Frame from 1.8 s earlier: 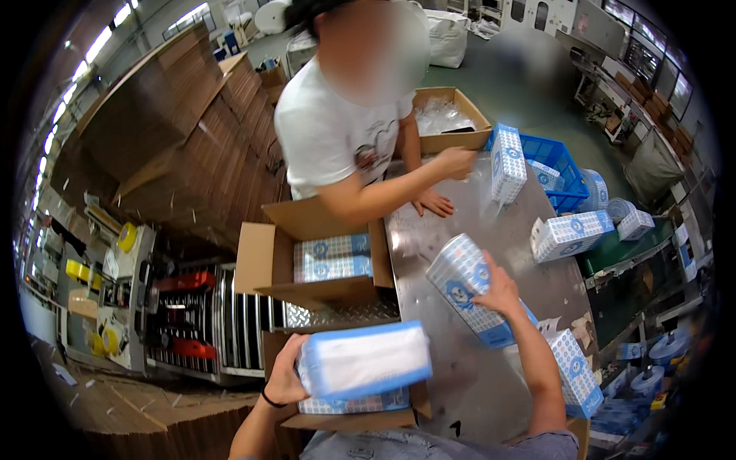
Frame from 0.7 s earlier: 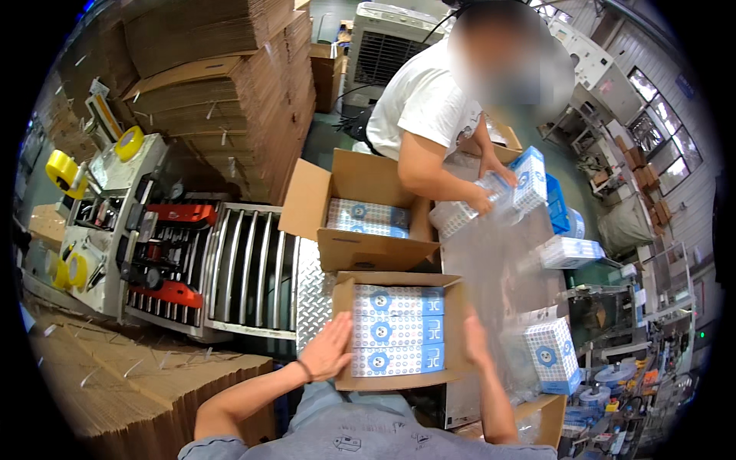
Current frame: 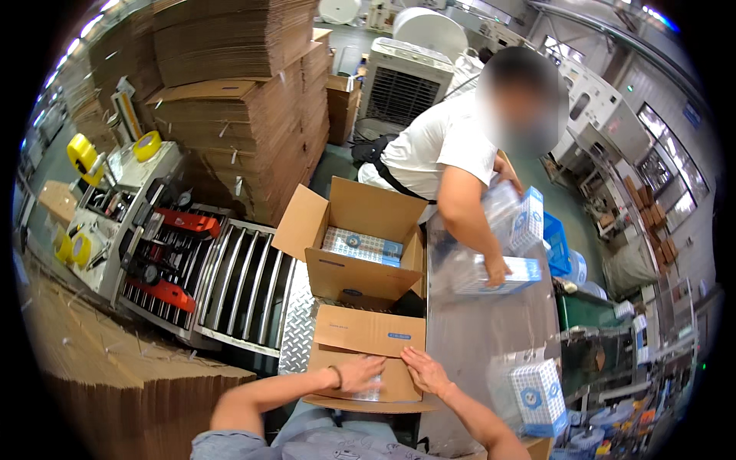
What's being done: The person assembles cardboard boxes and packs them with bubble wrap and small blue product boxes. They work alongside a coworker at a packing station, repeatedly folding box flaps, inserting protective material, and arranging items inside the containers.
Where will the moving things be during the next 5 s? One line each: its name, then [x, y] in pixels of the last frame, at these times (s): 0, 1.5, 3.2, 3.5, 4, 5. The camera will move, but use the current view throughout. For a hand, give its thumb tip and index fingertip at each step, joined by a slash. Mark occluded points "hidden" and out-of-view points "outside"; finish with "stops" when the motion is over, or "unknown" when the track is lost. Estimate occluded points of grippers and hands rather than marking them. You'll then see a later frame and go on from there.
brown cardboard box: [368, 359] [198, 244] hidden hidden hidden hidden
brown cardboard box: hidden hidden hidden hidden [252, 296] [350, 360]
left hand: [378, 392]/[383, 374] [207, 243]/[201, 226] unknown
right hand: [413, 367]/[405, 353] [253, 252]/[265, 246] [344, 376]/[340, 370] [353, 344]/[352, 339] [368, 326]/[382, 309] [390, 419]/[397, 418]

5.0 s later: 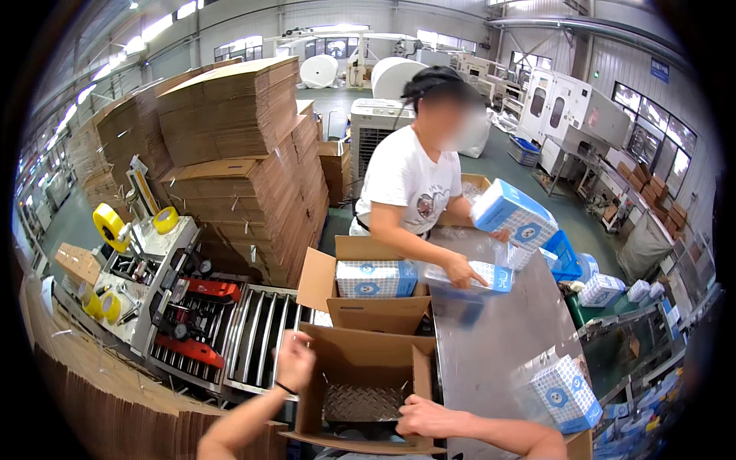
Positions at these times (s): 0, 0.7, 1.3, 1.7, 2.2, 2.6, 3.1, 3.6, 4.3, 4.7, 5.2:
brown cardboard box: [366, 389] [383, 389] [324, 376] [396, 377] [366, 400] [390, 382] stops
blue and white tissue pack: [601, 290] [601, 290] [601, 290] [601, 290] [601, 290] [522, 263] [510, 239] [441, 345] hidden hidden hidden
blue and white tissue pack: hidden [579, 275] [579, 275] [579, 275] [579, 275] [579, 275] [539, 282] [519, 292] [388, 403] [384, 398] [389, 401]
blue and white tissue pack: hidden hidden hidden hidden [602, 238] [602, 238] [602, 238] [602, 238] [602, 238] [602, 238] [494, 310]
blue and white tissue pack: hidden hidden hidden hidden hidden hidden hidden [604, 264] [604, 264] [604, 264] [574, 273]
left hand: [308, 352]/[311, 346] [382, 397]/[388, 372] [241, 367]/[255, 367] [346, 371]/[330, 352] [300, 383]/[297, 374] [423, 306]/[425, 290] [441, 294]/[445, 268] [390, 376]/[388, 351] [369, 432]/[362, 423] [389, 403]/[387, 394] [469, 344]/[471, 325]
right hand: [407, 432]/[413, 431] [438, 360]/[424, 365] [378, 395]/[372, 382] [331, 400]/[340, 386] [495, 347]/[496, 337] [477, 314]/[474, 284] [525, 305]/[535, 280] [510, 322]/[528, 289] [386, 410]/[379, 389] [458, 322]/[452, 308] [494, 325]/[490, 305]

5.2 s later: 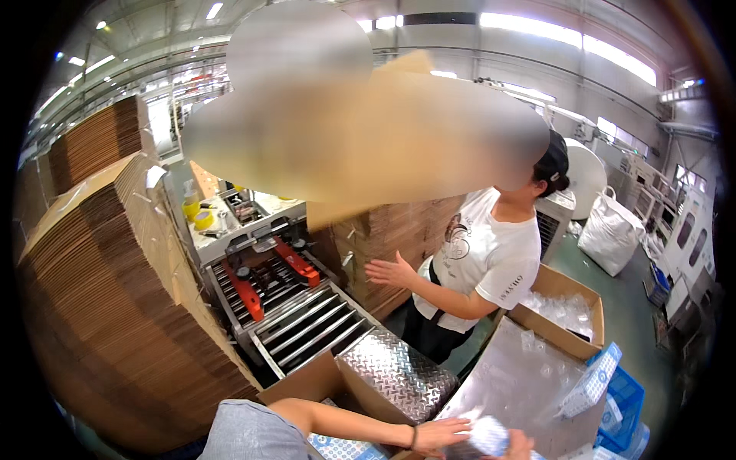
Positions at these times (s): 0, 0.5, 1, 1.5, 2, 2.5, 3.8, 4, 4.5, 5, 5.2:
blue and white tissue pack: [492, 438] [565, 415] [437, 440] [322, 419] [328, 446] stops
blue and white tissue pack: [606, 449] [583, 439] [523, 446] [439, 439] [350, 426] [352, 432] stops
left hand: [449, 453]/[467, 437] [465, 431]/[499, 426] [359, 421]/[373, 403] [334, 438]/[348, 429] [321, 437]/[334, 427] [370, 429]/[372, 426] unknown
right hand: [497, 454]/[512, 432] outside/[603, 439] [503, 453]/[541, 429] outside/[457, 448] [343, 421]/[340, 401] outside unknown

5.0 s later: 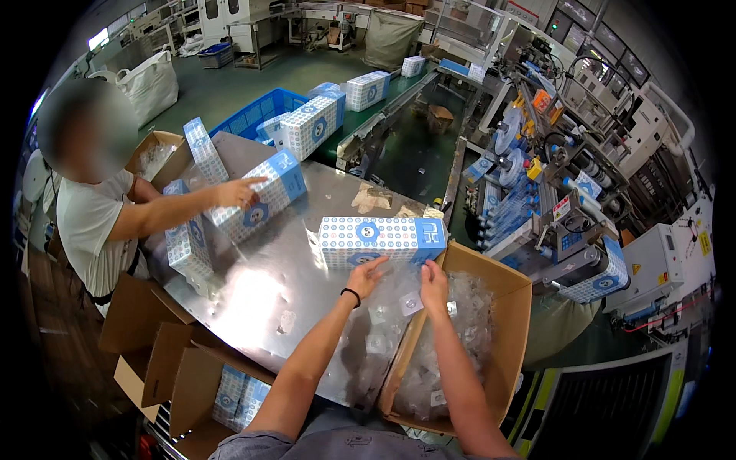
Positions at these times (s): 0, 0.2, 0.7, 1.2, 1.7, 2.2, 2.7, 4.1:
blue and white tissue pack: hidden hidden hidden [327, 101] [327, 101] [327, 101] [327, 101] [163, 264]
bunch of clear plastic pieces: [393, 293] [385, 305] [279, 288] [204, 368] [198, 387] [230, 403] hidden hidden
left hand: [378, 275]/[383, 258] [360, 274]/[363, 256] [270, 287]/[265, 271] [189, 367]/[195, 349] [183, 392]/[189, 377] [205, 399]/[229, 398] [233, 409]/[239, 413] [176, 321]/[158, 291]
right hand: [424, 269]/[428, 262] [432, 275]/[433, 264] [314, 326]/[303, 312] [329, 311]/[323, 288] [320, 351]/[312, 324] [324, 312]/[317, 298] [306, 279]/[299, 273] [263, 323]/[262, 305]

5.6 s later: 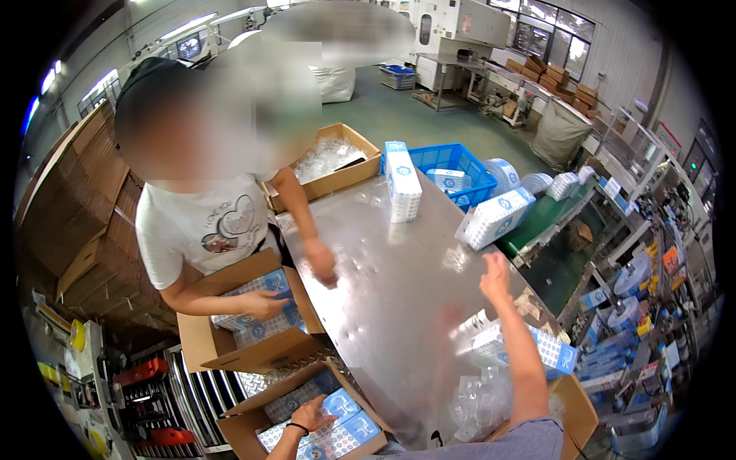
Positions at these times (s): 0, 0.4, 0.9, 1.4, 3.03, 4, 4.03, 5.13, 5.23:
brown cardboard box: [305, 420] [305, 420] [305, 420] [305, 420] [284, 437] [145, 400] [142, 399] [114, 451] [114, 451]
blue and white tissue pack: [498, 219] [456, 239] [415, 289] [251, 440] hidden hidden hidden hidden hidden
left hand: [337, 418]/[324, 396] [337, 421]/[326, 399] [341, 418]/[327, 396] [314, 437]/[300, 418] [281, 426]/[257, 413] [178, 391]/[165, 378] [174, 391]/[161, 378] outside unknown
right hand: [484, 274]/[485, 257] [445, 249]/[445, 226] [434, 274]/[426, 270] [320, 413]/[284, 397] [336, 385]/[331, 379] [209, 377]/[216, 364] [203, 375]/[210, 362] [305, 428]/[306, 421] [310, 430]/[310, 423]

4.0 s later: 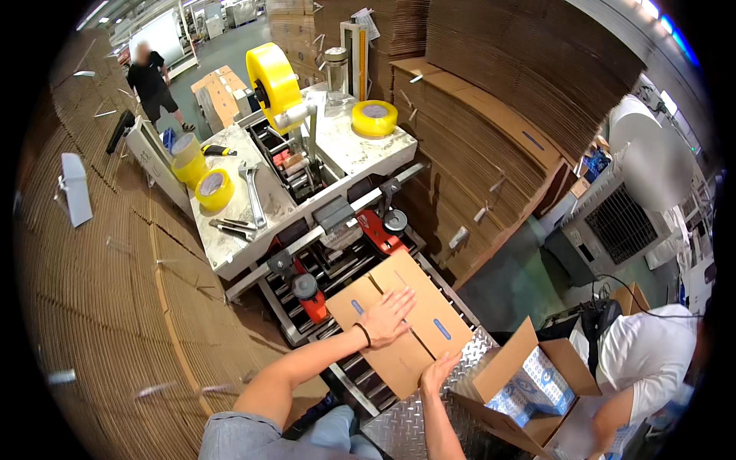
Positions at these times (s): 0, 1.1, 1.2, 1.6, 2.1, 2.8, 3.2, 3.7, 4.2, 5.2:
brown cardboard box: [399, 323] [325, 446] [325, 446] [325, 446] hidden hidden hidden hidden hidden hidden
left hand: [410, 327]/[415, 300] outside unknown
right hand: [446, 353]/[461, 351] [411, 450]/[412, 441] [410, 456]/[412, 445] outside/[400, 451] outside outside outside outside outside outside

